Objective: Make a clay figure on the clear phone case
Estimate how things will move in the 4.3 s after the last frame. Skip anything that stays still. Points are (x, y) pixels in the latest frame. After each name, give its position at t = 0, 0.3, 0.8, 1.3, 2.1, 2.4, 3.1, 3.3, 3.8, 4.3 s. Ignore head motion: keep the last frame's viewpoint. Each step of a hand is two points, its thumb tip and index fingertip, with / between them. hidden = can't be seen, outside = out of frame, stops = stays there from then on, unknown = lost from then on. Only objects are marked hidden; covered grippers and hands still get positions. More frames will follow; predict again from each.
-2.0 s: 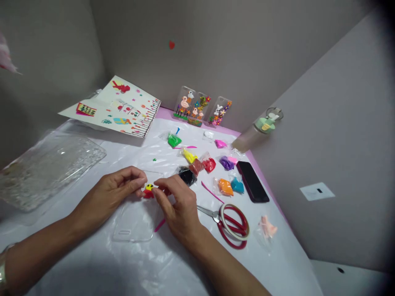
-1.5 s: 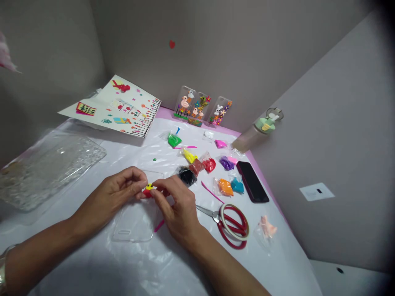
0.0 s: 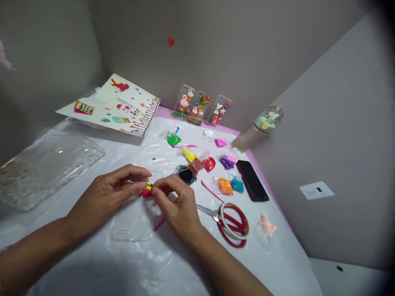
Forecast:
left hand: (150, 183)/(150, 180) (151, 189)/(152, 188) (150, 189)/(152, 191) (151, 188)/(152, 191) (151, 188)/(152, 193) (149, 186)/(149, 189) (149, 179)/(149, 185) (148, 178)/(148, 186) (152, 186)/(151, 185) (151, 186)/(148, 189)
right hand: (154, 189)/(149, 195) (155, 189)/(149, 194) (153, 190)/(148, 192) (154, 190)/(149, 190) (154, 191)/(153, 194) (159, 179)/(158, 184) (157, 180)/(154, 186) (157, 180)/(154, 185) (152, 184)/(150, 191) (151, 186)/(149, 193)

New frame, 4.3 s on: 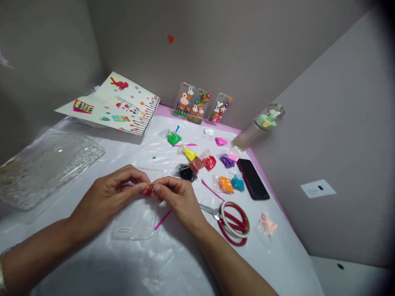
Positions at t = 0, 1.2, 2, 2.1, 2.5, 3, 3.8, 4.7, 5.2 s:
left hand: (151, 185)/(149, 188) (151, 185)/(149, 188) (149, 182)/(147, 185) (149, 183)/(148, 186) (151, 183)/(149, 186) (151, 187)/(150, 190) (152, 182)/(150, 192) (154, 186)/(147, 190) (153, 189)/(153, 179)
right hand: (151, 185)/(149, 192) (151, 185)/(150, 193) (158, 183)/(155, 185) (160, 188)/(155, 185) (155, 184)/(156, 190) (154, 182)/(154, 191) (153, 186)/(151, 183) (155, 182)/(157, 186) (154, 183)/(155, 188)

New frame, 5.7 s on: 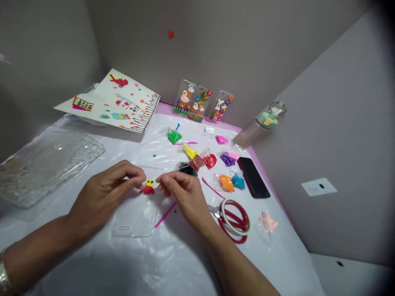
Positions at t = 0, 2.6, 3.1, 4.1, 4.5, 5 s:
left hand: (144, 178)/(144, 184) (143, 169)/(135, 177) (140, 168)/(137, 164) (137, 166)/(133, 166) (140, 167)/(136, 167) (139, 167)/(133, 162)
right hand: (162, 176)/(156, 185) outside (143, 200)/(139, 202) (148, 200)/(145, 205) (150, 195)/(148, 200) (151, 195)/(148, 200)

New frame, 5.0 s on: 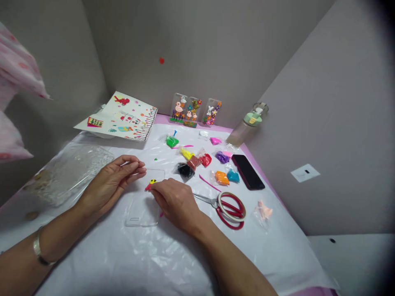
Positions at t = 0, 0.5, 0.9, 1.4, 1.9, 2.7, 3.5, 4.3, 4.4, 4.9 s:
left hand: (144, 163)/(139, 162) (143, 163)/(139, 168) (144, 163)/(140, 165) (145, 165)/(140, 161) (143, 162)/(141, 155) (143, 163)/(144, 160) (142, 165)/(144, 162) (152, 180)/(155, 176) (151, 178)/(154, 175) (156, 183)/(157, 183)

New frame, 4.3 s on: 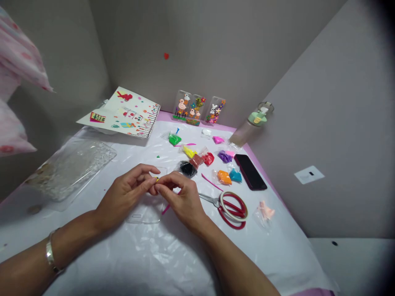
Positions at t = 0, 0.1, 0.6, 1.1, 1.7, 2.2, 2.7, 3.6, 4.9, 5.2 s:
left hand: (156, 177)/(159, 173) (155, 175)/(158, 173) (159, 181)/(161, 181) (158, 178)/(157, 181) (154, 173)/(154, 177) (155, 175)/(157, 178) (154, 177)/(157, 180) (154, 177)/(157, 180) (153, 179)/(152, 183) (150, 178)/(141, 176)
right hand: (155, 186)/(153, 190) (157, 184)/(157, 188) (157, 181)/(160, 186) (166, 171)/(161, 179) (171, 170)/(168, 177) (170, 175)/(165, 182) (169, 176)/(164, 182) (170, 177)/(164, 182) (170, 175)/(165, 181) (173, 175)/(167, 178)

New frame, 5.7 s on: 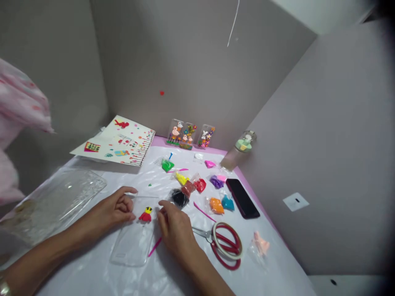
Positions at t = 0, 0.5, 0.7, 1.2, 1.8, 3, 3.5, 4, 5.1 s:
clear phone case with red and yellow clay figure: (136, 229) (137, 217) (131, 221) (126, 224) (123, 227) (121, 251) stops
brown clay packet: (189, 187) (189, 187) (189, 187) (189, 187) (189, 187) (189, 187) (189, 187) (189, 187) (146, 211)
left hand: (137, 211)/(136, 194) (136, 196)/(136, 194) (132, 190)/(137, 197) (136, 199)/(139, 198) (136, 197)/(139, 198) (130, 203)/(122, 204) unknown
right hand: (161, 214)/(155, 202) (150, 217)/(150, 211) (147, 220)/(147, 213) (142, 221)/(145, 214) (142, 221)/(146, 213) (155, 213)/(153, 221) (172, 200)/(170, 191) (210, 192)/(205, 182) (155, 219)/(144, 208)

